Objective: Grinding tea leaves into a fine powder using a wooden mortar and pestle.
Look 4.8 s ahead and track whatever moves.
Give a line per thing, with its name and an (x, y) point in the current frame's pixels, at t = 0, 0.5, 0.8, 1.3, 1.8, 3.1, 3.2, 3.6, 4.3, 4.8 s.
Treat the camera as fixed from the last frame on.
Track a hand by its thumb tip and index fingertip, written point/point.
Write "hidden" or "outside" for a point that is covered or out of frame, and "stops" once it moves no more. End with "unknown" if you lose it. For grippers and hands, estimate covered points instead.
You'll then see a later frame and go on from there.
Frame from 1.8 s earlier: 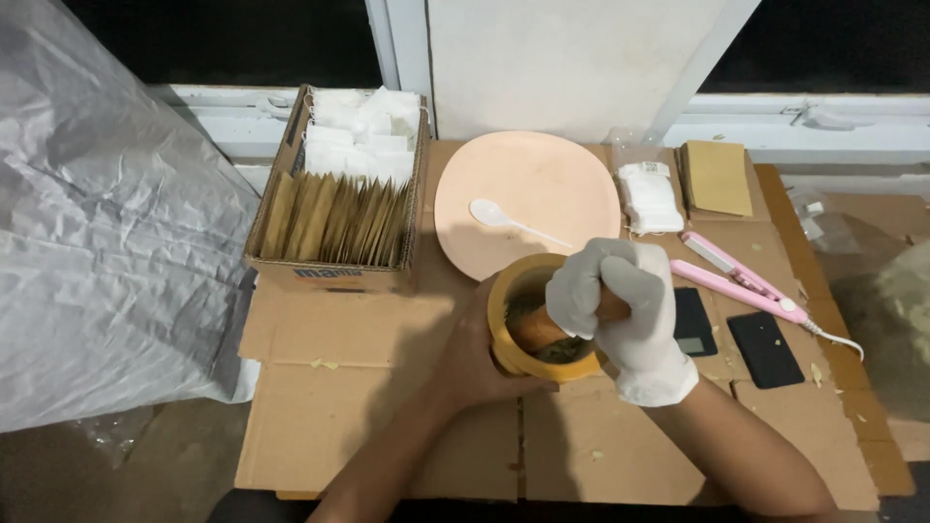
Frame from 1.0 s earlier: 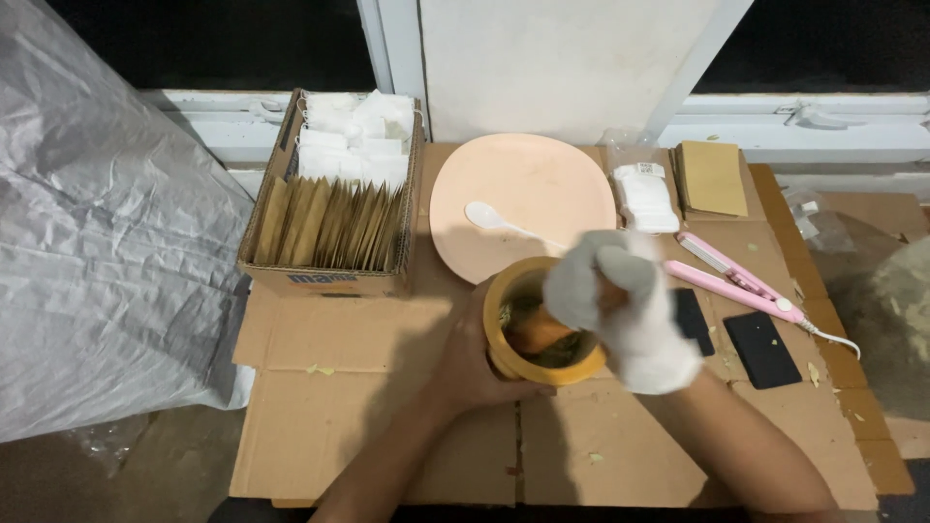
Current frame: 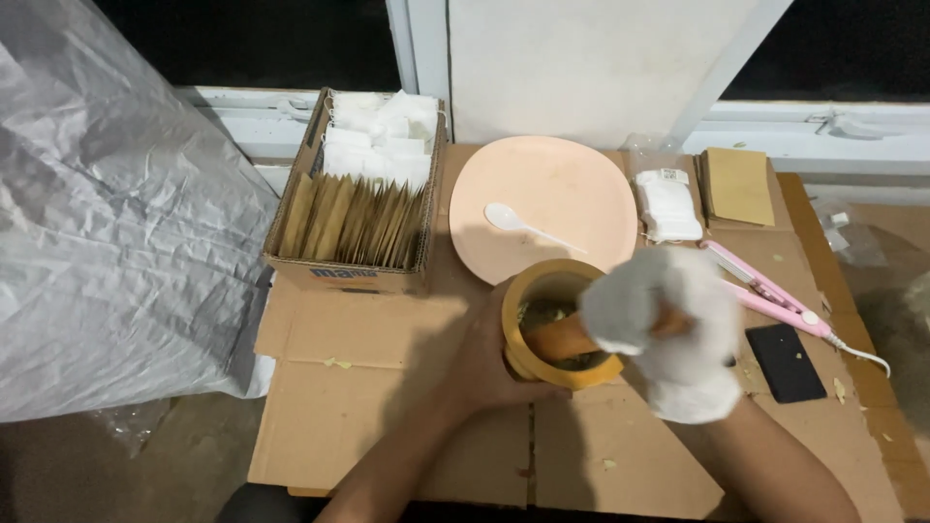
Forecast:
wooden pestle: (603, 331) (605, 327) (584, 326) (579, 330) (579, 334) (598, 331) (584, 328) (597, 314) (607, 328) (603, 335)
right hand: (673, 259)/(636, 315) (675, 289)/(659, 339) (622, 289)/(600, 333) (605, 303)/(583, 347) (605, 305)/(579, 358) (625, 273)/(616, 322) (606, 281)/(583, 321) (624, 261)/(593, 307) (647, 281)/(634, 355) (639, 314)/(601, 362)

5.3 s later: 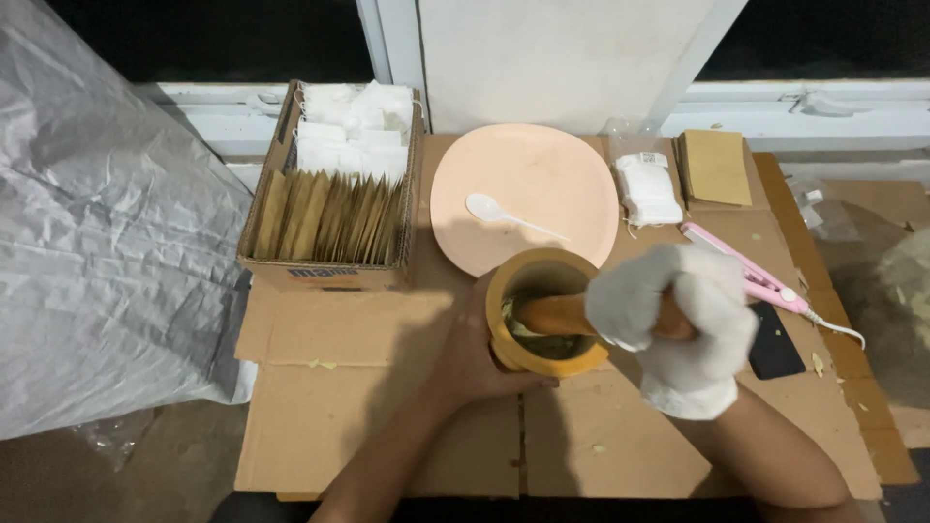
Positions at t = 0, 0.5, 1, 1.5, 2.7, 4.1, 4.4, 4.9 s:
wooden pestle: (603, 315) (601, 314) (584, 327) (582, 302) (558, 322) (550, 330) (559, 296) (578, 301)
left hand: (556, 381)/(514, 261) (561, 379)/(517, 257) (565, 381)/(519, 259) (558, 383)/(513, 262) (546, 404)/(516, 266) (510, 402)/(497, 270) (505, 194)/(574, 227) (559, 266)/(589, 263)
right hand: (618, 274)/(584, 331) (689, 287)/(635, 331) (644, 300)/(599, 346) (600, 268)/(585, 316) (555, 324)/(550, 359) (547, 287)/(544, 343) (540, 259)/(538, 291) (563, 321)/(539, 277)

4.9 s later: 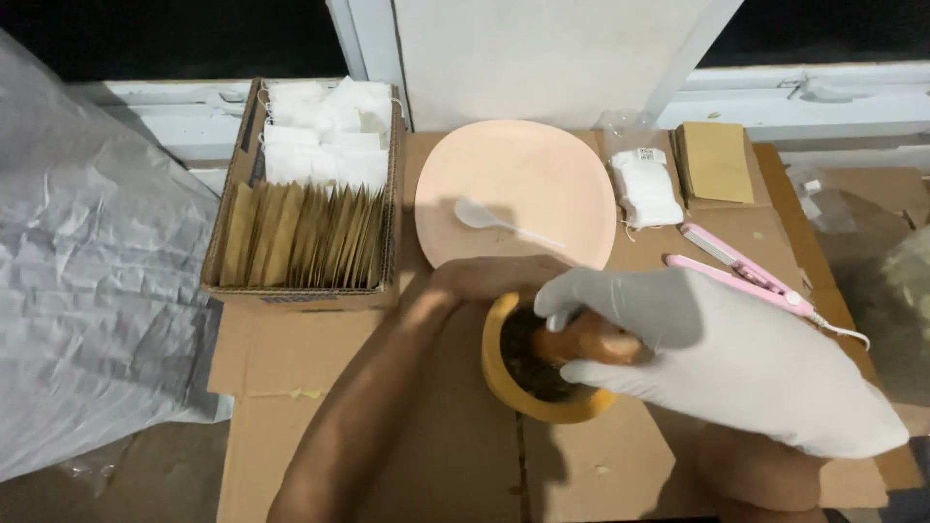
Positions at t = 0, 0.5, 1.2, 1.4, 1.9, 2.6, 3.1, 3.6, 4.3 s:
wooden pestle: (586, 343) (604, 318) (603, 328) (573, 336) (594, 321) (577, 331) (584, 325) (571, 322) (574, 313)
left hand: (560, 288)/(593, 284) (577, 262)/(553, 299) (574, 264)/(546, 288) (554, 263)/(556, 289) (532, 271)/(550, 275) (534, 272)/(551, 278) (529, 277)/(528, 290) (496, 276)/(531, 281) (519, 408)/(522, 261)
right hand: (569, 365)/(542, 313) (633, 337)/(630, 324) (589, 347)/(685, 385) (594, 355)/(590, 341) (632, 363)/(600, 317) (578, 338)/(570, 347) (596, 331)/(589, 322) (576, 327)/(571, 313) (585, 321)/(572, 308)

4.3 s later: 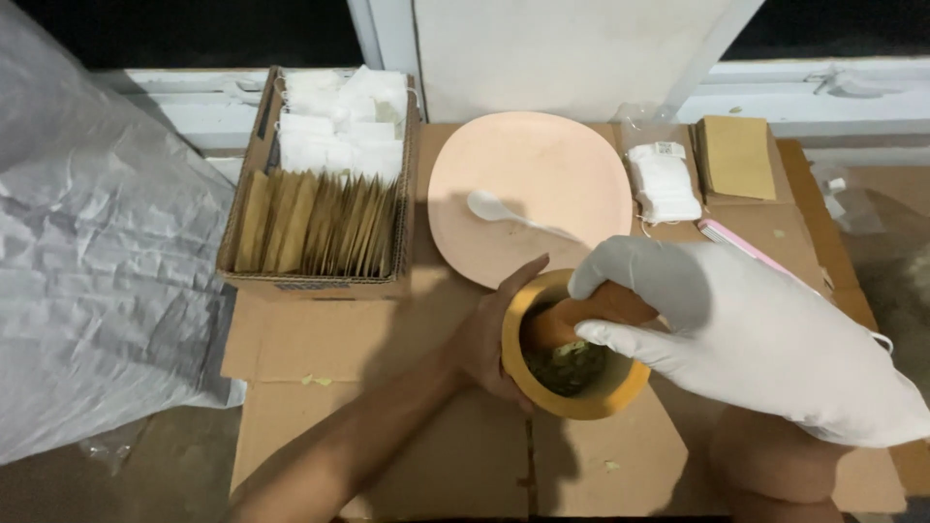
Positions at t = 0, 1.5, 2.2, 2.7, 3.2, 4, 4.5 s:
wooden pestle: (590, 314) (626, 324) (626, 323) (664, 346) (650, 328) (624, 345) (607, 320)
left hand: (530, 409)/(533, 258) (543, 402)/(545, 263) (575, 408)/(553, 274) (570, 415)/(561, 261) (568, 412)/(567, 269) (567, 418)/(565, 270) (570, 412)/(574, 275)
right hand: (602, 322)/(587, 309) (647, 350)/(635, 318) (622, 345)/(589, 317) (670, 375)/(656, 336) (657, 339)/(648, 358) (637, 378)/(625, 325) (610, 337)/(608, 312)

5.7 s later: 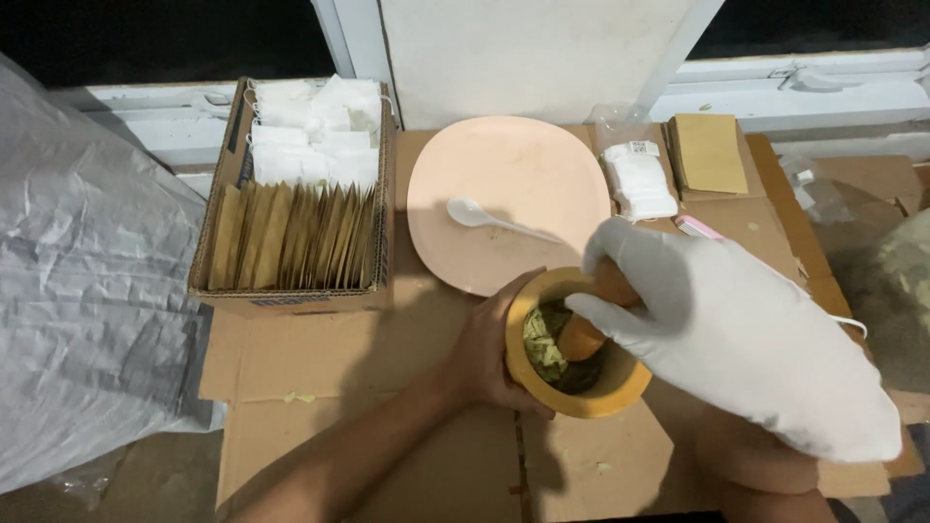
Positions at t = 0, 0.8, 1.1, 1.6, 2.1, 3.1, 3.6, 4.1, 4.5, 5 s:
wooden pestle: (599, 308) (591, 299) (582, 296) (575, 313) (573, 311) (602, 311) (623, 323) (593, 307) (588, 318) (570, 290)
left hand: (551, 416)/(541, 270) (552, 415)/(546, 273) (551, 413)/(545, 276) (553, 413)/(543, 276) (552, 414)/(543, 276) (553, 415)/(548, 273) (567, 404)/(566, 281) (552, 411)/(545, 272) (557, 406)/(550, 274) (538, 416)/(531, 277)
right hand: (610, 303)/(639, 319) (593, 295)/(616, 284) (572, 293)/(595, 288) (561, 321)/(579, 311) (563, 312)/(579, 307) (609, 313)/(628, 310) (640, 341)/(650, 315) (601, 309)/(609, 293) (586, 325)/(572, 303) (584, 261)/(577, 227)

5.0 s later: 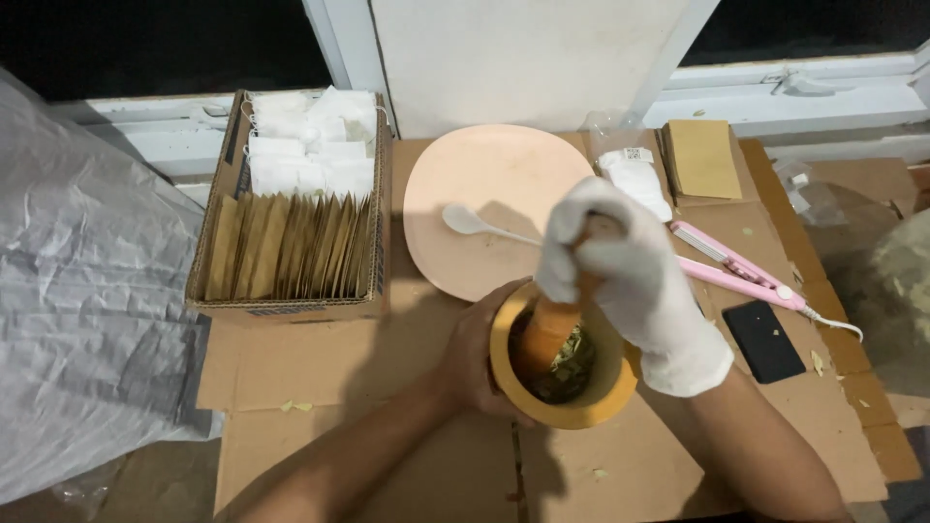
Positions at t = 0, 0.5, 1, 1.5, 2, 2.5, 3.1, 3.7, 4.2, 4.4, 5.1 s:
wooden pestle: (564, 298) (583, 351) (595, 346) (609, 336) (591, 336) (582, 331) (592, 350) (567, 347) (562, 340) (583, 339) (565, 339)
left hand: (532, 422)/(526, 283) (522, 428)/(517, 272) (524, 421)/(517, 269) (543, 413)/(540, 288) (535, 418)/(535, 289) (528, 421)/(525, 295) (540, 413)/(545, 290) (537, 415)/(531, 288) stops
right hand: (577, 270)/(570, 235) (536, 330)/(589, 393) (587, 302)/(625, 372) (608, 310)/(668, 361) (563, 273)/(606, 352) (585, 249)/(599, 323) (623, 291)/(648, 350) (579, 314)/(624, 347) (580, 263)/(590, 356) (617, 305)/(668, 331) (574, 306)/(609, 352)

